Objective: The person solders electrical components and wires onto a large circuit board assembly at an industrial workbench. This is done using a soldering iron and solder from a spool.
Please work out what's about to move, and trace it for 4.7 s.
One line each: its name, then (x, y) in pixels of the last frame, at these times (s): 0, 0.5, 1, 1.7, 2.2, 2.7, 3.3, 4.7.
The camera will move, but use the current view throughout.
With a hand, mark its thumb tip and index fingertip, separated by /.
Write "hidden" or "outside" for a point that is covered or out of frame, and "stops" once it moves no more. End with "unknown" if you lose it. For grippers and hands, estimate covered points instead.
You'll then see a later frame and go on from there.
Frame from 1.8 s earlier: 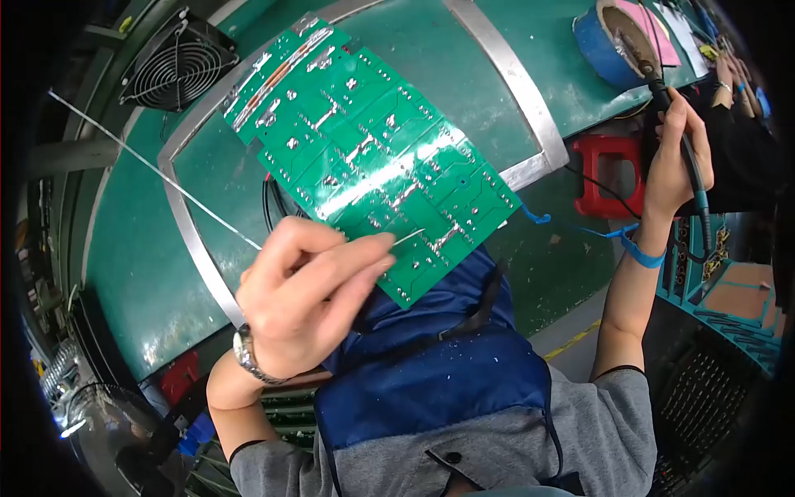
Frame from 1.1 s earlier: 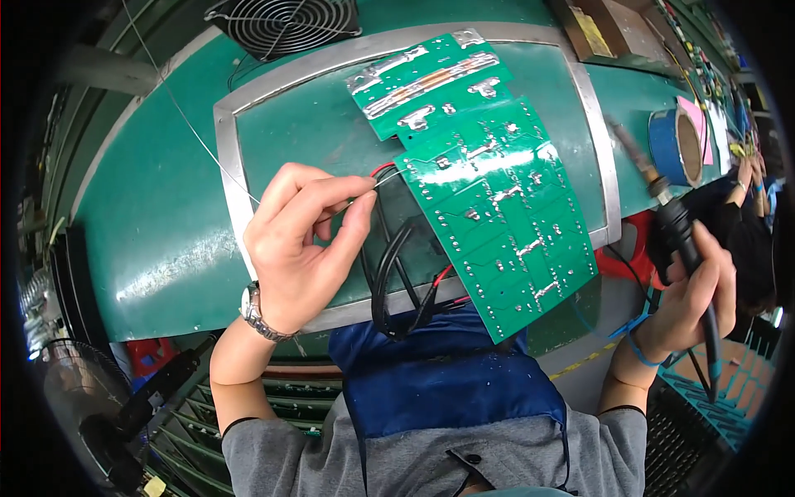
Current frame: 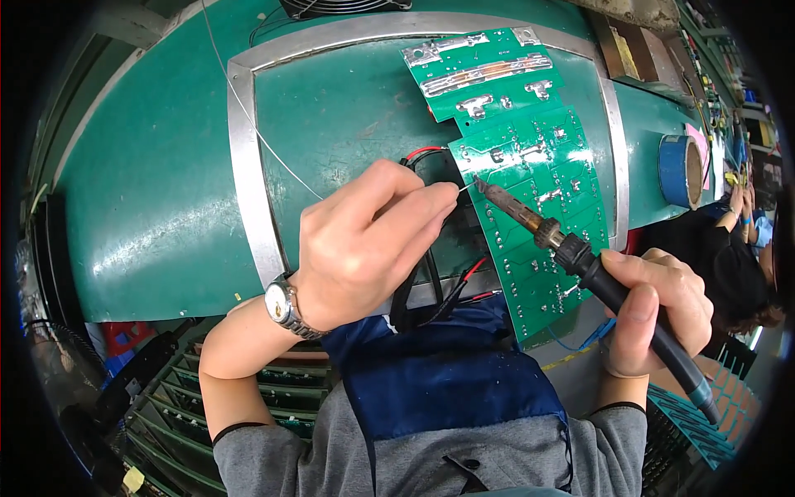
soldering iron: (590, 271) (589, 302) (592, 324) (586, 363) (580, 370) (571, 378) (571, 392) (610, 320)
length of solder wire: (280, 162) (290, 161) (299, 166) (303, 202) (288, 219) (332, 222) (342, 232) (282, 202)
left hand: (428, 205)/(444, 188) (433, 218)/(457, 206) (444, 233)/(463, 220) (452, 279)/(474, 273) (446, 283)/(464, 276) (477, 298)/(494, 290) (478, 316)/(499, 310) (425, 236)/(434, 220)
right hand: (628, 289)/(619, 255) (630, 322)/(623, 289) (617, 358)/(621, 320) (606, 390)/(611, 360) (599, 399)/(606, 369) (590, 406)/(595, 378) (584, 421)/(592, 398) (648, 362)/(642, 315)

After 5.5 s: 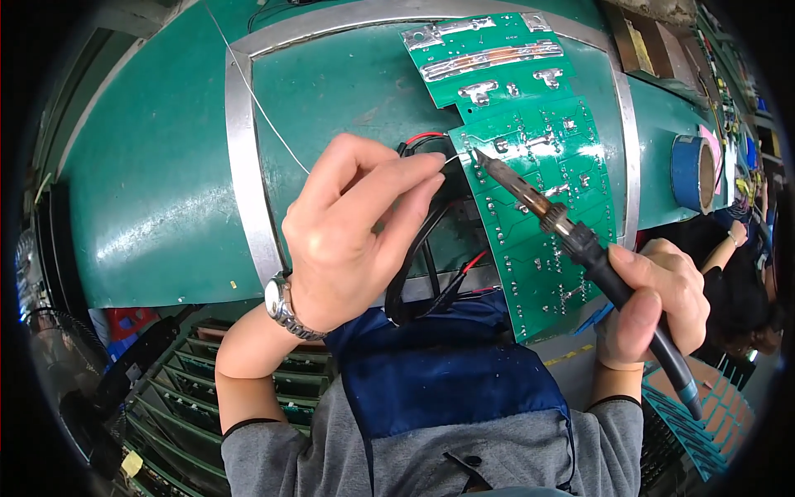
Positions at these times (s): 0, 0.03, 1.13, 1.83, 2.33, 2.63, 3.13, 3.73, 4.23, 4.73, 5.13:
soldering iron: (588, 252) (594, 258) (584, 308) (580, 338) (592, 357) (578, 355) (593, 369) (571, 374) (577, 388) (571, 393) (584, 399)
length of solder wire: (283, 143) (284, 144) (302, 157) (308, 179) (304, 199) (316, 203) (330, 237) (328, 233) (340, 237) (340, 243) (347, 259)
left hand: (425, 184)/(435, 162) (425, 186)/(435, 166) (446, 229)/(460, 214) (451, 257)/(474, 243) (447, 275)/(466, 266) (458, 279)/(484, 271) (461, 333)/(465, 328) (474, 304)/(487, 294) (473, 323)/(493, 316) (473, 323)/(498, 316) (472, 356)/(491, 351)
right hand: (624, 284)/(620, 245) (633, 292)/(626, 251) (619, 345)/(616, 306) (609, 373)/(607, 338) (617, 392)/(616, 354) (599, 387)/(600, 359) (618, 405)/(616, 371) (591, 408)/(594, 380) (595, 428)/(598, 396) (578, 436)/(587, 397) (598, 441)/(603, 403)

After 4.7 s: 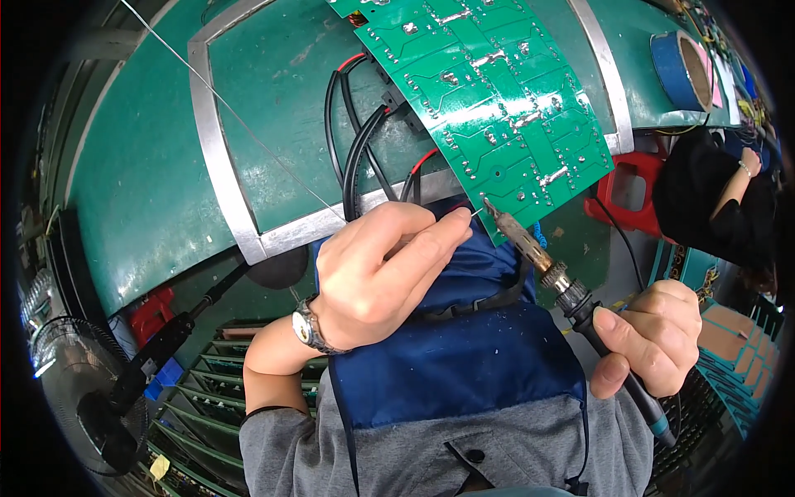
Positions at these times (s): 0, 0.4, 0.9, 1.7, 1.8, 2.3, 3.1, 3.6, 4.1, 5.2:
soldering iron: (580, 308) (600, 317) (587, 328) (719, 140) (717, 129) (714, 128) (712, 182) (693, 173) (689, 155) (685, 138)
length of solder wire: (276, 158) (292, 181) (297, 180) (242, 142) (242, 128) (269, 96) (323, 118) (302, 71) (290, 49) (264, 10)
left hand: (445, 237)/(463, 215) (454, 282)/(470, 268) (462, 261)/(474, 243) (406, 229)/(405, 211) (408, 222)/(405, 204) (418, 206)/(418, 186) (458, 231)/(475, 206) (455, 213)/(473, 180) (453, 193)/(467, 156) (408, 154)/(414, 119)
right hand: (600, 371)/(604, 313) (630, 379)/(629, 322) (602, 384)/(609, 334) (730, 152)/(730, 137) (726, 139)/(727, 128) (722, 138)/(721, 129) (751, 209)/(734, 184) (745, 199)/(717, 172) (738, 173)/(711, 151) (736, 156)/(705, 131)

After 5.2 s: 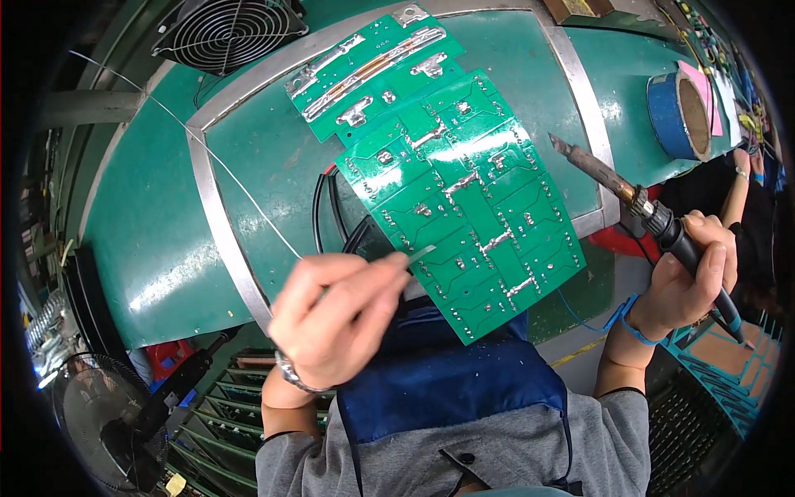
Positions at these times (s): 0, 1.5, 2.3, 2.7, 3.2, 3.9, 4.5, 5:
large green circuit board assembly: (441, 168) (441, 168) (441, 168) (441, 168) (445, 169) (440, 174) (436, 172) (406, 225)
soldering iron: (665, 227) (599, 189) (596, 185) (599, 167) (658, 192) (608, 224) (600, 221) (604, 212)
length of solder wire: (242, 189) (142, 109) stops
left hand: (390, 273)/(391, 255) (296, 150)/(293, 132) (325, 108)/(315, 74) (345, 86)/(332, 53) (381, 57)/(358, 17) (386, 55)/(362, 31) (375, 51)/(353, 31) (246, 129)/(235, 113)
right hand: (717, 248)/(689, 217) (649, 185)/(625, 174) (651, 175)/(626, 171) (665, 131)/(621, 156) (727, 214)/(679, 171) (583, 249)/(604, 219) (582, 243)/(598, 218) (584, 234)/(599, 198)

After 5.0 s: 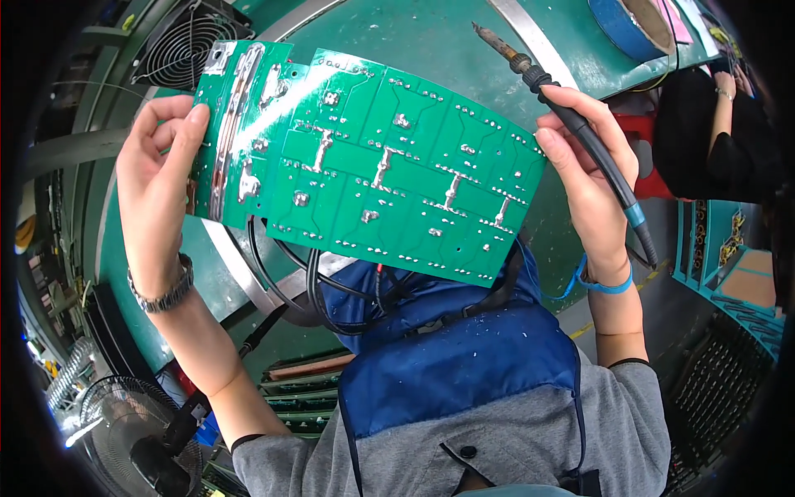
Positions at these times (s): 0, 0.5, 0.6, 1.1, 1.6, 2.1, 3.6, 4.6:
large green circuit board assembly: (360, 168) (306, 151) (292, 126) (348, 178) (410, 232) (413, 239) (409, 238) (405, 237)
soldering iron: (559, 106) (532, 11) outside (559, 11) (623, 163) (620, 182) (626, 180) (624, 171)
left hand: (203, 112)/(197, 107) (159, 155)/(155, 142) (164, 156)/(156, 146) (268, 269)/(213, 262) (331, 322)/(324, 297) (345, 331)/(341, 288) (341, 328)/(345, 287) (339, 328)/(344, 277)
right hand: (545, 135)/(547, 93) (512, 50)/outside (487, 5)/outside (547, 86)/(575, 12) (578, 258)/(630, 181) (571, 275)/(628, 214) (571, 269)/(631, 215) (572, 266)/(633, 211)

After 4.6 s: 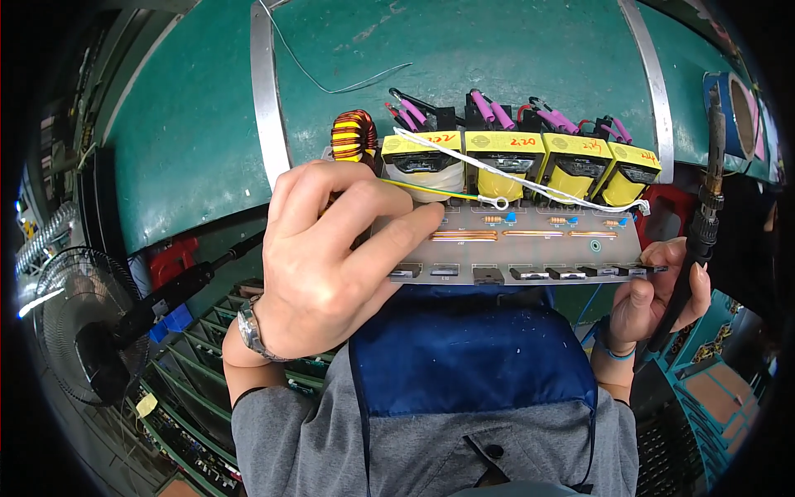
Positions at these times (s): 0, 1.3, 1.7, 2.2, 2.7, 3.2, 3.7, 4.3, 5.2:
large green circuit board assembly: (478, 199) (480, 198) (506, 193) (484, 68) (446, 40) (464, 35) (493, 51) (455, 59) (484, 47)
soldering iron: (703, 232) (702, 239) (701, 237) (747, 215) (776, 239) hidden hidden hidden hidden
left hand: (387, 268)/(428, 212) (370, 270)/(426, 217) (371, 267)/(420, 211) (394, 111)/(390, 86) (402, 16)/(402, 23) outside (437, 20)/(430, 0) (289, 54)/(298, 33) (320, 87)/(317, 74)
right hand: (632, 292)/(697, 267) (627, 301)/(697, 266) (622, 304)/(698, 262) (711, 295)/(740, 238) (762, 322)/(771, 270) unknown

